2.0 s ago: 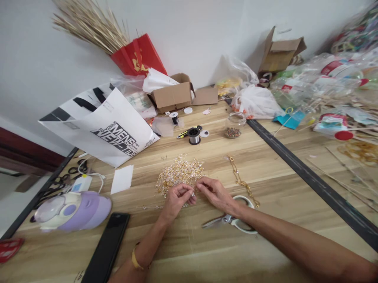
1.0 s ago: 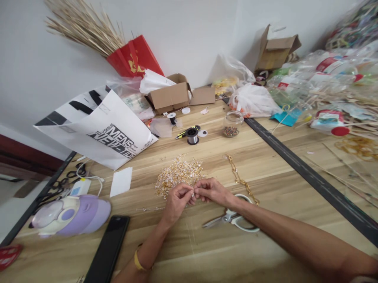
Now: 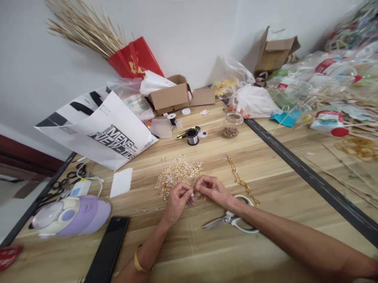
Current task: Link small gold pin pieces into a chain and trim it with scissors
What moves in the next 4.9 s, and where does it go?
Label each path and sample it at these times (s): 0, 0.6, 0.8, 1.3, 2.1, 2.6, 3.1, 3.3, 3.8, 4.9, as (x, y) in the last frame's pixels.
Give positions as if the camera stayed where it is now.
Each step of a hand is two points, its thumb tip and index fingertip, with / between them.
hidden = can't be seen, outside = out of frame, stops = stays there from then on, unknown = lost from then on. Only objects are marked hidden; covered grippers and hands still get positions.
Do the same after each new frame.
thin chain of linked gold pins: (192, 198) (192, 199) (191, 199) (191, 199) (192, 197) (194, 195) (194, 197) (193, 200) (194, 209) (191, 222)
left hand: (195, 190)/(192, 193) (193, 187)/(190, 192) (191, 187)/(189, 191) (190, 187)/(192, 192) (195, 191)/(194, 194) (201, 198)/(196, 192) (196, 199)/(198, 201) (194, 200)/(196, 206) (195, 211)/(199, 210) (193, 199)/(192, 204)
right hand: (195, 188)/(199, 191) (195, 188)/(199, 191) (194, 191)/(198, 193) (195, 188)/(198, 191) (194, 189)/(193, 190) (195, 188)/(197, 190) (196, 190)/(194, 191) (197, 195)/(193, 198) (196, 202)/(192, 206) (194, 201)/(193, 205)

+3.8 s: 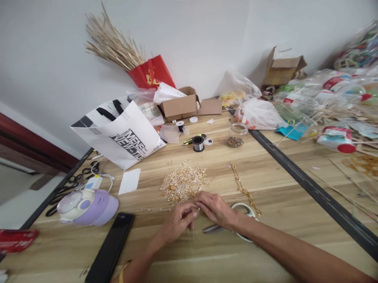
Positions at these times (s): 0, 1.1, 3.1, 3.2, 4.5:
thin chain of linked gold pins: (197, 211) (192, 223) (189, 223) stops
left hand: (198, 213)/(201, 212) (196, 201)/(194, 206) (187, 187)/(192, 188) (188, 186)/(192, 187) (189, 184)/(191, 186)

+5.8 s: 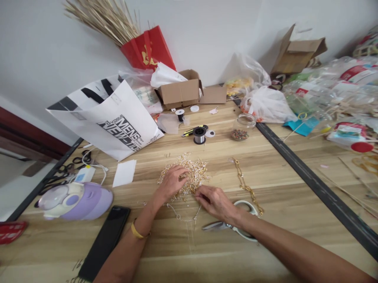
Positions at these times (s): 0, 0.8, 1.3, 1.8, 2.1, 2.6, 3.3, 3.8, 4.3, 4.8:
left hand: (189, 178)/(192, 174) (190, 177)/(190, 181) (190, 177)/(192, 180) (190, 174)/(190, 178) (190, 174)/(190, 177) (190, 174)/(191, 177) (191, 178)/(191, 180) (192, 174)/(195, 176) (190, 175)/(192, 178) (193, 171)/(194, 174)

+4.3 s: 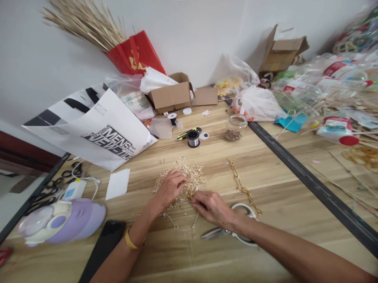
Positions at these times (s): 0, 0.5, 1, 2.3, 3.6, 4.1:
left hand: (186, 182)/(188, 185) (189, 177)/(189, 180) (186, 177)/(187, 179) (185, 193)/(188, 191) (182, 200)/(182, 205) (181, 198)/(181, 202)

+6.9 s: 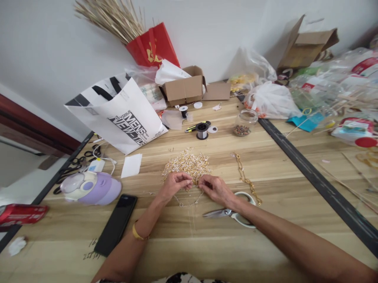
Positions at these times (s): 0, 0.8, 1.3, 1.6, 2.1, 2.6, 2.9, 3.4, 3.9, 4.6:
left hand: (194, 182)/(193, 180) (200, 188)/(199, 179) (199, 187)/(200, 186) (198, 187)/(198, 189) stops

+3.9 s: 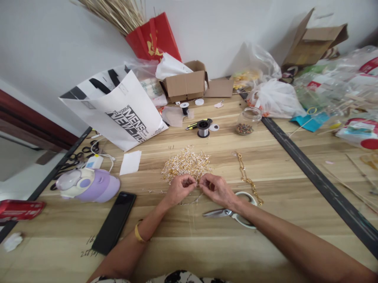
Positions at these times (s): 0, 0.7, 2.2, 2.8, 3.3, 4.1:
left hand: (198, 185)/(196, 187) (198, 185)/(197, 187) (199, 184)/(200, 189) (195, 179)/(195, 184) (198, 181)/(198, 186) (198, 179)/(201, 177)

